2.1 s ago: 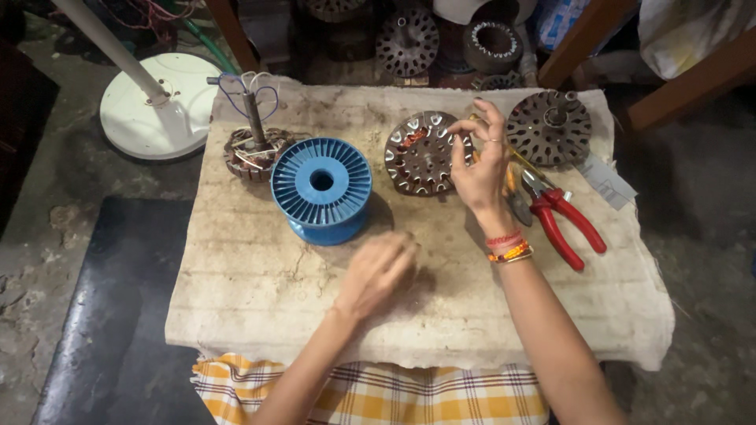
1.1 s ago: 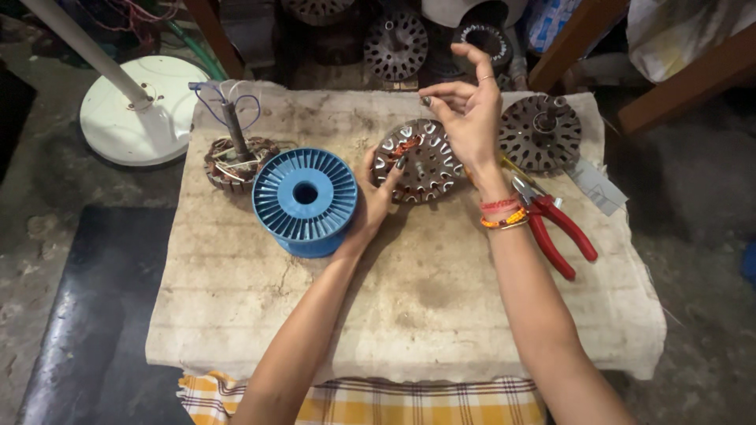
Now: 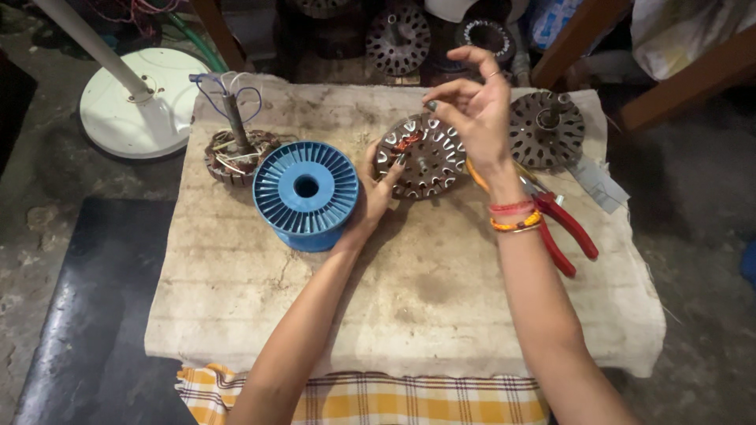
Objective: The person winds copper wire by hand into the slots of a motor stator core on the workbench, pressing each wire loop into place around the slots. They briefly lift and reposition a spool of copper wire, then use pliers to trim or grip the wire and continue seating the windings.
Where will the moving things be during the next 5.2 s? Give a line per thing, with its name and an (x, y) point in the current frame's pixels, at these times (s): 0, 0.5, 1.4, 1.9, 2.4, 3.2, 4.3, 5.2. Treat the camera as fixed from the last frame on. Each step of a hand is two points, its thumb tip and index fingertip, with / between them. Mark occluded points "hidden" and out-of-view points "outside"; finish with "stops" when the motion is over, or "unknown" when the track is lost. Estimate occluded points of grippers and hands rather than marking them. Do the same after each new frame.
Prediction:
thin copper wire: (425, 111) (416, 130) (445, 108) (413, 114) (422, 118) (435, 125) (444, 115) (426, 112)
right hand: (433, 106)/(452, 56) (425, 147)/(414, 84) (454, 99)/(456, 56) (420, 103)/(428, 70) (422, 130)/(429, 70) (447, 123)/(443, 79) (452, 107)/(461, 57) (433, 108)/(440, 79)

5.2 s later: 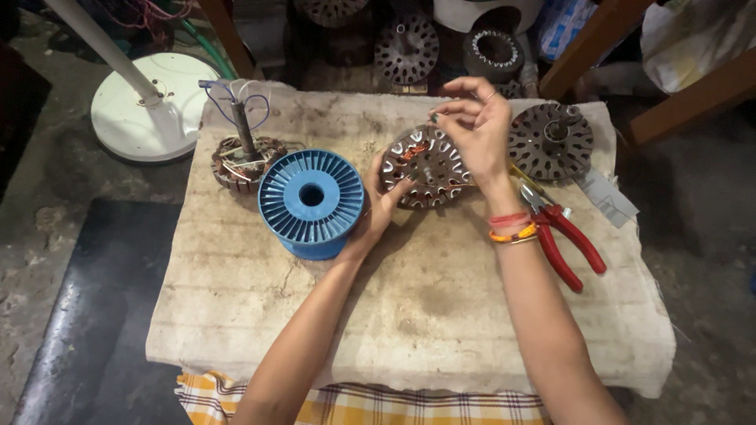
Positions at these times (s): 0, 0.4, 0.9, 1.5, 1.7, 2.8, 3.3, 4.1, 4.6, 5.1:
red-handled cutting pliers: (554, 228) (554, 228) (554, 228) (554, 228) (554, 228) (554, 228) (554, 228) (552, 224) (526, 229) (478, 193)
thin copper wire: (432, 120) (431, 129) (433, 135) (436, 141) (443, 140) (437, 113) (455, 113) hidden hidden hidden
right hand: (439, 117)/(447, 88) (443, 133)/(445, 94) (438, 145)/(431, 89) (443, 148)/(429, 100) (450, 139)/(436, 95) (441, 108)/(453, 79) (459, 110)/(469, 75) (535, 227)/(556, 195) (521, 229)/(511, 218) (472, 200)/(460, 199)

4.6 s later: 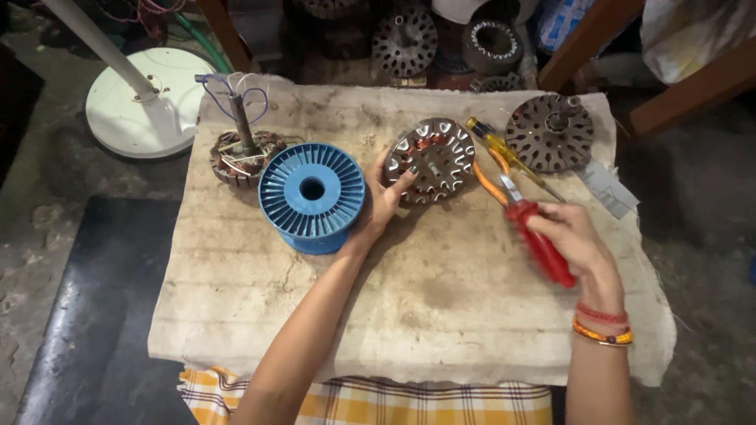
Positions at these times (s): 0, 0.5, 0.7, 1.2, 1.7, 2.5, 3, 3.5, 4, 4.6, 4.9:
red-handled cutting pliers: (527, 222) (479, 185) (482, 179) (488, 166) (490, 157) (482, 181) (542, 197) (564, 224) stops
left hand: (415, 173)/(403, 143) (417, 172)/(407, 143) (418, 173)/(406, 143) (421, 169)/(405, 141) (421, 171)/(408, 139) (420, 169)/(411, 142) (419, 170)/(406, 142) (420, 170)/(402, 140) (418, 174)/(407, 145) (405, 163)/(399, 141) (393, 160)/(383, 144)
right hand: (522, 221)/(511, 211) (472, 193)/(461, 192) (475, 186)/(466, 192) (493, 172)/(483, 185) (494, 162)/(490, 172) (499, 195)/(485, 175) (540, 199)/(555, 188) (463, 126)/(459, 111) (463, 107)/(453, 101) stops

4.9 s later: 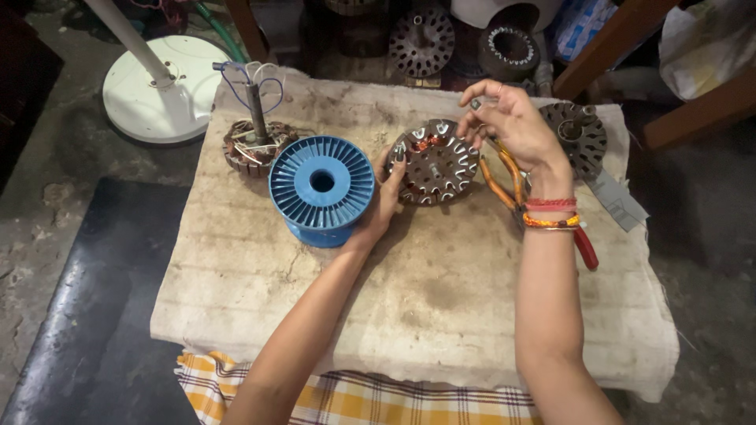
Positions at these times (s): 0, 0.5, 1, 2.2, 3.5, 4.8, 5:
thin copper wire: (465, 118) (437, 137) (448, 113) (436, 105) (437, 136) (443, 104) (445, 104)
left hand: (402, 161)/(393, 144) (403, 158)/(409, 144) stops
right hand: (474, 106)/(462, 105) (448, 145)/(437, 130) (456, 108)/(451, 99) (443, 94)/(441, 92) (444, 144)/(437, 130) (451, 95)/(447, 88) (454, 93)/(450, 87)

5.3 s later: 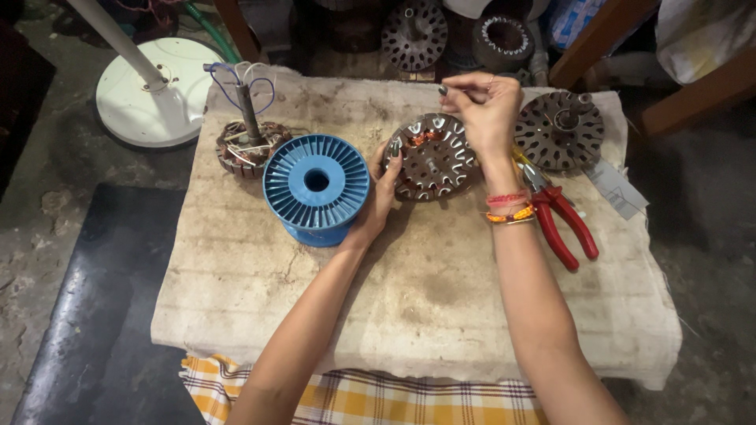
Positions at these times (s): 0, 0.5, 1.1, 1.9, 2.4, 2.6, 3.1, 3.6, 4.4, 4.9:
thin copper wire: (441, 94) (431, 94) (522, 63) (482, 93) (458, 110) (445, 100) (443, 109) (522, 117) (453, 119) (446, 105)
right hand: (452, 85)/(448, 78) (438, 85)/(437, 79) (539, 56)/(543, 50) (607, 66)/(619, 42) (463, 110)/(465, 102) (444, 98)/(448, 91) (448, 109)/(445, 106) (528, 116)/(528, 109) (475, 117)/(455, 110) (465, 100)/(447, 97)

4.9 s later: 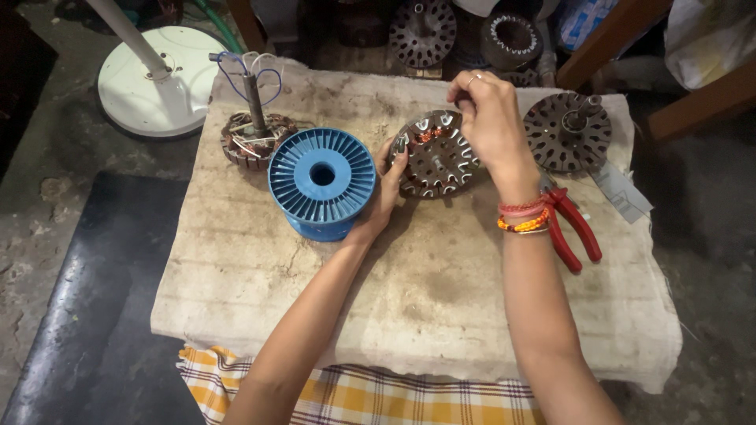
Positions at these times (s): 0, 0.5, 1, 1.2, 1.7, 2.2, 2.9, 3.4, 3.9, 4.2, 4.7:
thin copper wire: (451, 103) (454, 87) (432, 95) (442, 93) (443, 103) hidden hidden (467, 102) (425, 102) (453, 94) (544, 123)
right hand: (471, 98)/(453, 95) (465, 87)/(454, 73) (440, 83)/(439, 71) (450, 83)/(448, 71) (449, 97)/(448, 84) (543, 102)/(541, 86) (465, 137)/(463, 100) (472, 98)/(470, 91) (429, 95)/(428, 91) (463, 87)/(456, 85) (555, 119)/(552, 110)

